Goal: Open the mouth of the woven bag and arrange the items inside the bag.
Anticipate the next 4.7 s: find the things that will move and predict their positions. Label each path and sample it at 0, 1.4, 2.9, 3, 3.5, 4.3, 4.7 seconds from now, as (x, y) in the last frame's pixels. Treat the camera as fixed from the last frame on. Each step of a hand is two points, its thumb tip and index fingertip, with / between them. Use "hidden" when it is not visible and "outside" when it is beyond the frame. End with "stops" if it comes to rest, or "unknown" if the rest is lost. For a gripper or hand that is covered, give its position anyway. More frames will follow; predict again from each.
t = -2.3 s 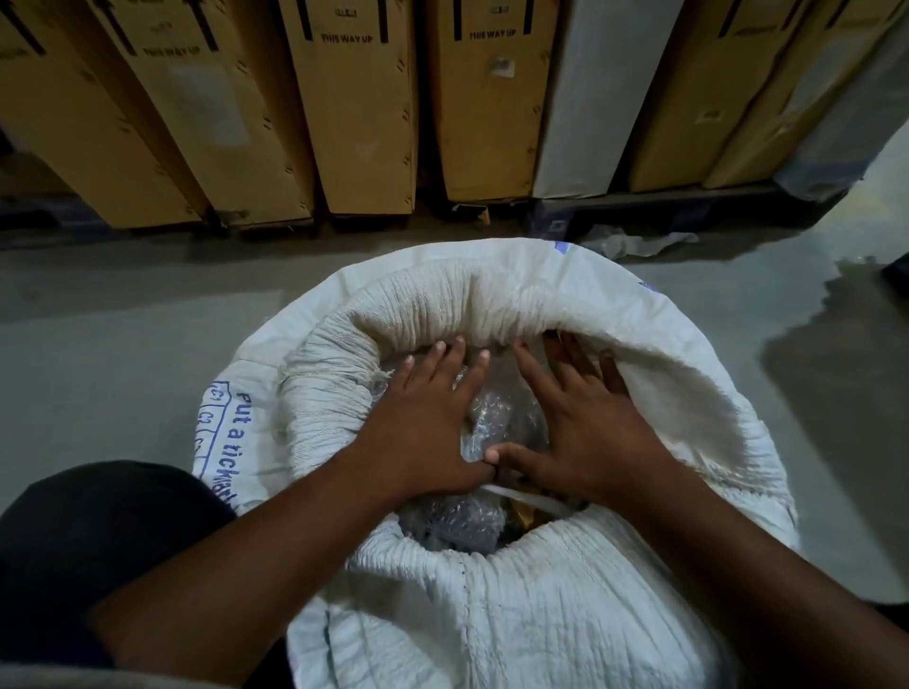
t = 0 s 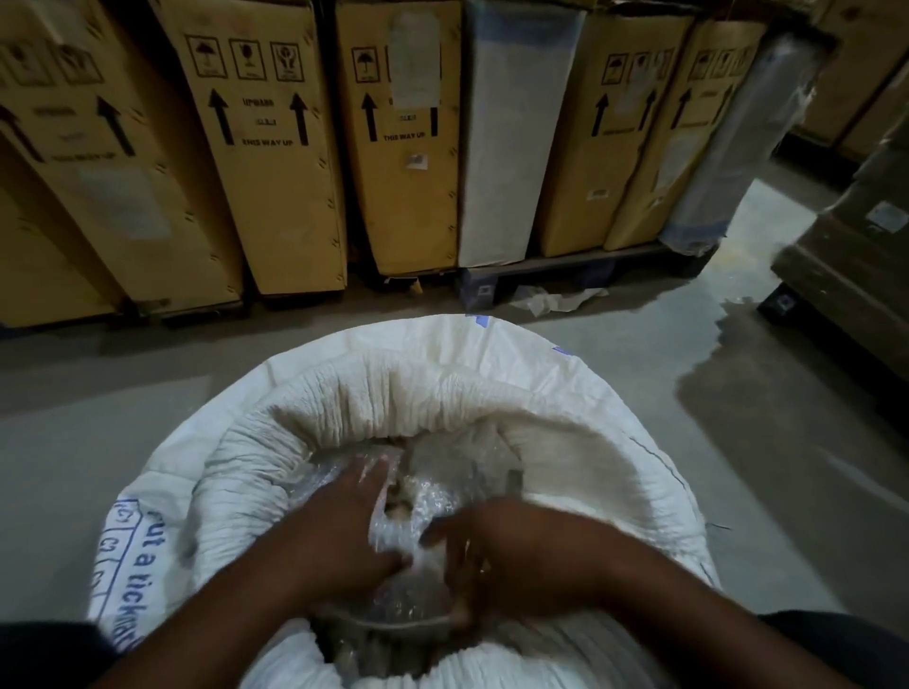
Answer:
white woven sack: (419, 540) (419, 540) (415, 493) (414, 501) (421, 558) (420, 569) (416, 582)
crumpled clear bubble wrap: (412, 528) (419, 508) (430, 423) (430, 423) (430, 423) (430, 423) (418, 531)
left hand: (426, 556)/(391, 441) (401, 541)/(371, 451) (301, 338)/(250, 244) (321, 363)/(273, 274) (373, 591)/(355, 426) outside (410, 616)/(394, 516)
right hand: (461, 581)/(420, 529) (462, 482)/(467, 434) (514, 376)/(559, 279) (500, 399)/(538, 302) (475, 633)/(450, 442) outside/(567, 685) (479, 580)/(468, 533)

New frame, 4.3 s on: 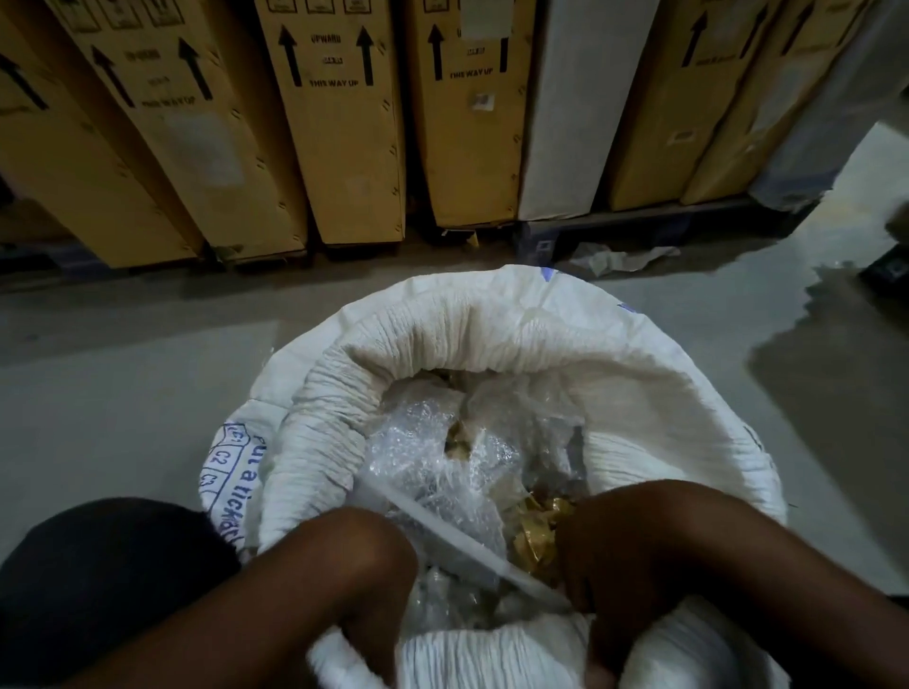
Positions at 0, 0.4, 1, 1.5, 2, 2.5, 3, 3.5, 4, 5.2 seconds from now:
crumpled clear bubble wrap: (462, 462) (477, 469) (464, 478) (464, 456) (469, 458) (457, 502) (465, 450) (464, 548) (456, 479) (483, 479)
left hand: (384, 646)/(368, 610) (471, 538)/(456, 450) (397, 568)/(441, 442) (472, 494)/(435, 363) (485, 526)/(451, 402) (458, 623)/(466, 547) (473, 502)/(449, 404) (446, 594)/(471, 495) (442, 463)/(433, 456) (471, 460)/(474, 435)
right hand: (585, 667)/(628, 612) (539, 513)/(529, 471) (518, 552)/(530, 486) (509, 466)/(523, 399) (475, 518)/(498, 392) (483, 615)/(459, 529) (479, 487)/(482, 395) (495, 565)/(477, 525) (517, 479)/(493, 453) (532, 464)/(505, 423)

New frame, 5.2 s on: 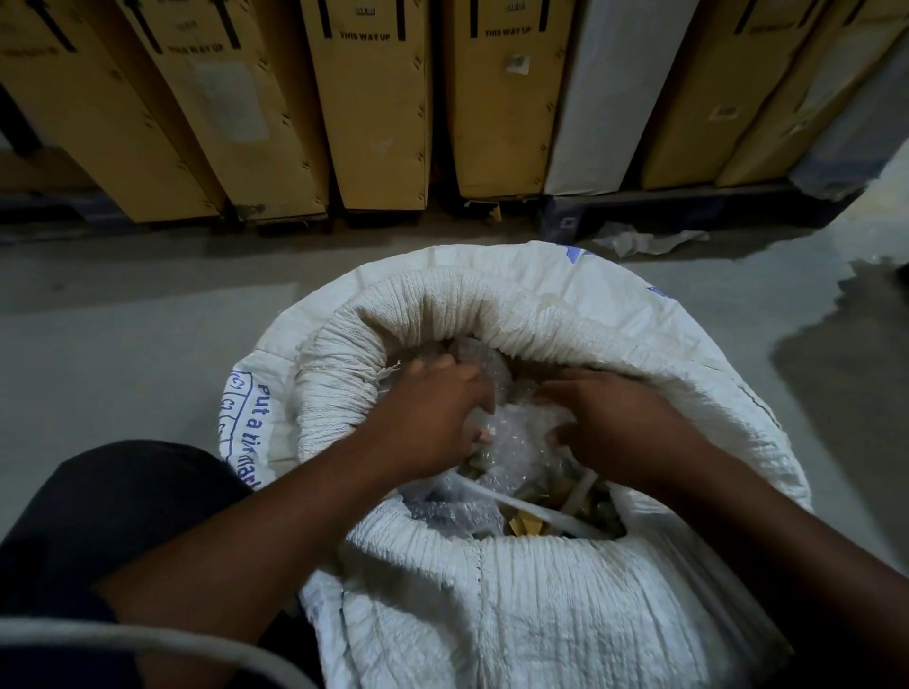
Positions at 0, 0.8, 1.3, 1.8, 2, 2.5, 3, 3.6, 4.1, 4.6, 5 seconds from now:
left hand: (490, 427)/(494, 403) (474, 414)/(487, 416) (474, 412)/(475, 413) (467, 427)/(471, 427) (473, 431)/(473, 431) (470, 422)/(472, 417) (465, 430)/(465, 430) (478, 429)/(467, 438) (478, 361)/(460, 382) (486, 377)/(471, 385) (527, 439)/(516, 404)
right hand: (551, 434)/(526, 392) (549, 430)/(530, 425) (559, 426)/(536, 421) (555, 429)/(545, 423) (546, 431)/(545, 427) (573, 432)/(556, 424) (551, 443)/(560, 449) (536, 442)/(543, 436) (542, 436)/(547, 435) (539, 432)/(561, 439) (554, 428)/(561, 431)

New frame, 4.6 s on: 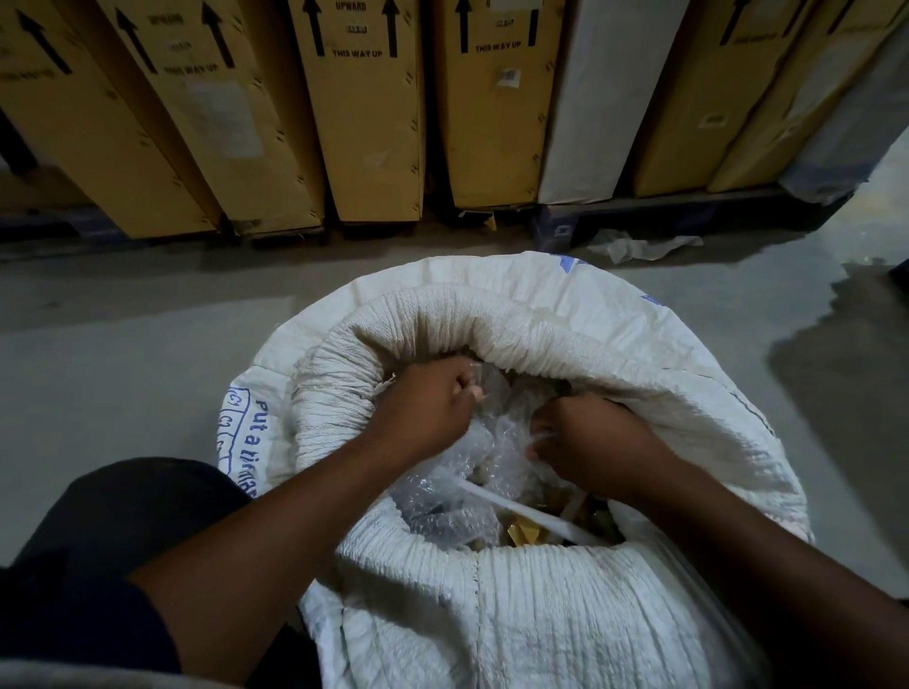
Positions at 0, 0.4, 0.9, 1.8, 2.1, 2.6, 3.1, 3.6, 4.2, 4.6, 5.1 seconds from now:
crumpled clear bubble wrap: (494, 443) (513, 445) (507, 445) (511, 446) (510, 452) (514, 440) (506, 434) (500, 455) stops
left hand: (482, 390)/(466, 398) (524, 452)/(512, 417) (480, 427)/(503, 431) (494, 457)/(452, 428) (518, 466)/(508, 418) (486, 437)/(501, 419) (512, 476)/(490, 366) (477, 471)/(497, 434) (489, 480)/(481, 347) (452, 445)/(467, 439) (466, 426)/(475, 429)
right hand: (535, 444)/(558, 451) (550, 440)/(557, 443) (512, 434)/(519, 415) (528, 441)/(541, 434) (536, 451)/(512, 426) (536, 432)/(516, 407) (531, 479)/(515, 378) (499, 466)/(495, 433) (529, 480)/(505, 380) (568, 453)/(526, 426) (547, 439)/(536, 429)

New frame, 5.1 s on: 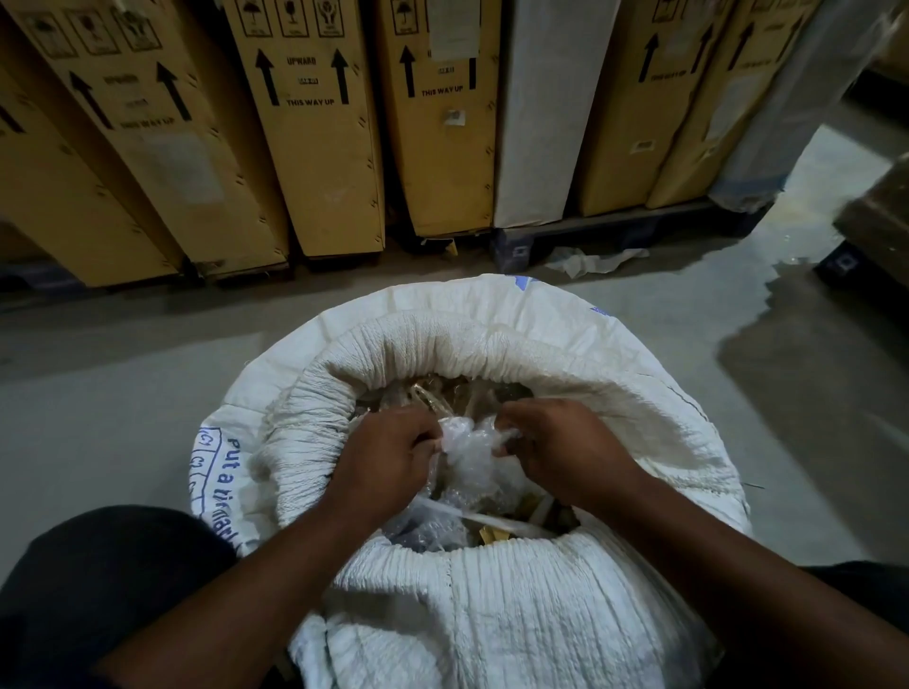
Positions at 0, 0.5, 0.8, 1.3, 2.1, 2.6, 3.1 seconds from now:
left hand: (434, 443)/(443, 445) (426, 451)/(439, 448) (438, 449)/(441, 444) (450, 454)/(463, 428) (429, 453)/(464, 452) (433, 453)/(471, 422) (439, 443)/(461, 445)
right hand: (509, 447)/(498, 439) (527, 446)/(512, 445) (502, 449)/(503, 441) (497, 448)/(509, 449) (523, 478)/(504, 470) (510, 466)/(487, 444) (508, 447)/(493, 453)

